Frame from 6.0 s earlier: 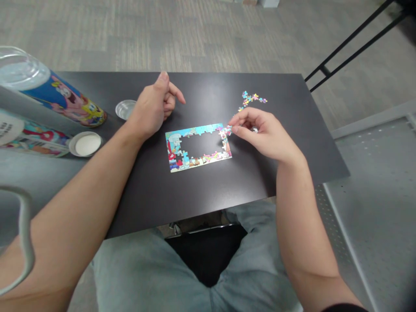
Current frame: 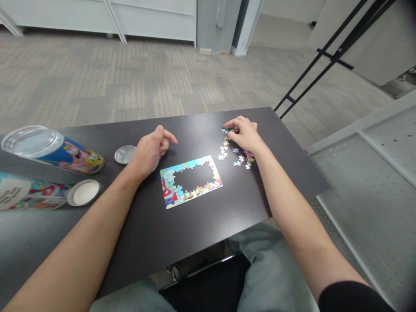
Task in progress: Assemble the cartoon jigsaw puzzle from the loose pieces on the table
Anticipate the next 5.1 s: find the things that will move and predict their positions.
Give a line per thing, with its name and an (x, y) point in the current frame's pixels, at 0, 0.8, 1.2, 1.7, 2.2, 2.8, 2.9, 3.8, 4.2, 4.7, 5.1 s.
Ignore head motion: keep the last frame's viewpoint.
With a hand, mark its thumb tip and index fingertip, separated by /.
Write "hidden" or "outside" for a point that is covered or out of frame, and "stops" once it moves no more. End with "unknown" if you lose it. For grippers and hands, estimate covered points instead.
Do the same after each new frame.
light blue puzzle piece: (225, 131) (225, 131) (225, 131) (225, 131) (225, 131) (221, 135) (220, 136) (159, 192) (155, 195) stops
right hand: (228, 134)/(223, 129) (233, 131)/(234, 128) (239, 131)/(238, 130) (237, 135)/(232, 130) (234, 135)/(236, 133) (224, 137)/(227, 133) (221, 137)/(226, 133) (180, 181)/(181, 180) (174, 182)/(178, 181) stops

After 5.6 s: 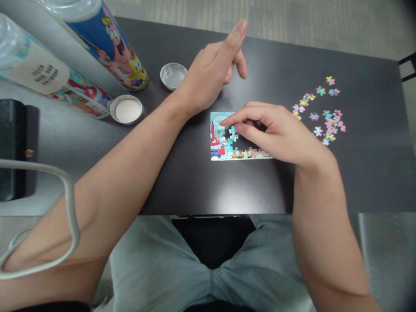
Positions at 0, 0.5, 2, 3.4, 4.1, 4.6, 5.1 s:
light blue puzzle piece: (232, 132) (227, 134) (228, 124) (227, 126) (227, 121) stops
left hand: (245, 20)/(243, 80) outside/(243, 81) (251, 8)/(243, 81) outside/(242, 80) (245, 22)/(242, 79) (260, 9)/(238, 77) (256, 15)/(238, 74)
right hand: (233, 127)/(219, 130) (234, 138)/(223, 137) (225, 121)/(229, 121) (227, 125)/(228, 125) (236, 111)/(235, 114) (323, 98)/(320, 95) (327, 106)/(321, 100)

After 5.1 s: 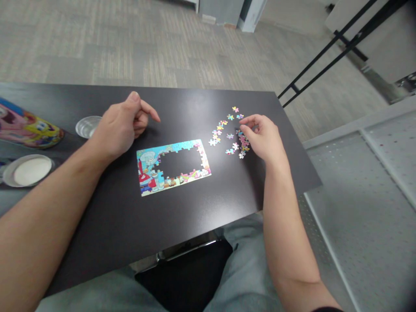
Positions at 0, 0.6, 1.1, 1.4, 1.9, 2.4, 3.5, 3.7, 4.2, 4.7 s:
yellow puzzle piece: (235, 109) (235, 109) (229, 122) stops
right hand: (242, 129)/(238, 125) (238, 121)/(231, 111) (237, 133)/(226, 129) (250, 133)/(245, 127) (260, 135)/(258, 131) (252, 144)/(252, 143) (247, 133)/(248, 132) (240, 136)/(237, 133) (245, 136)/(244, 135) (244, 137)/(248, 136)

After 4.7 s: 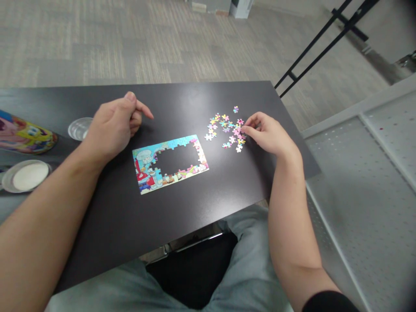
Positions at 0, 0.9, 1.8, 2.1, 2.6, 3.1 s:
left hand: (142, 89)/(149, 118) (144, 90)/(148, 118) (144, 93)/(149, 119) (144, 94)/(151, 119) (147, 93)/(150, 119) (148, 95)/(150, 119)

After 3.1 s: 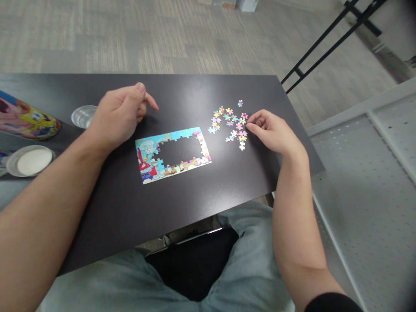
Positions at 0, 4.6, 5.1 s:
right hand: (246, 127)/(247, 126) (238, 114)/(244, 118) (255, 116)/(255, 118)

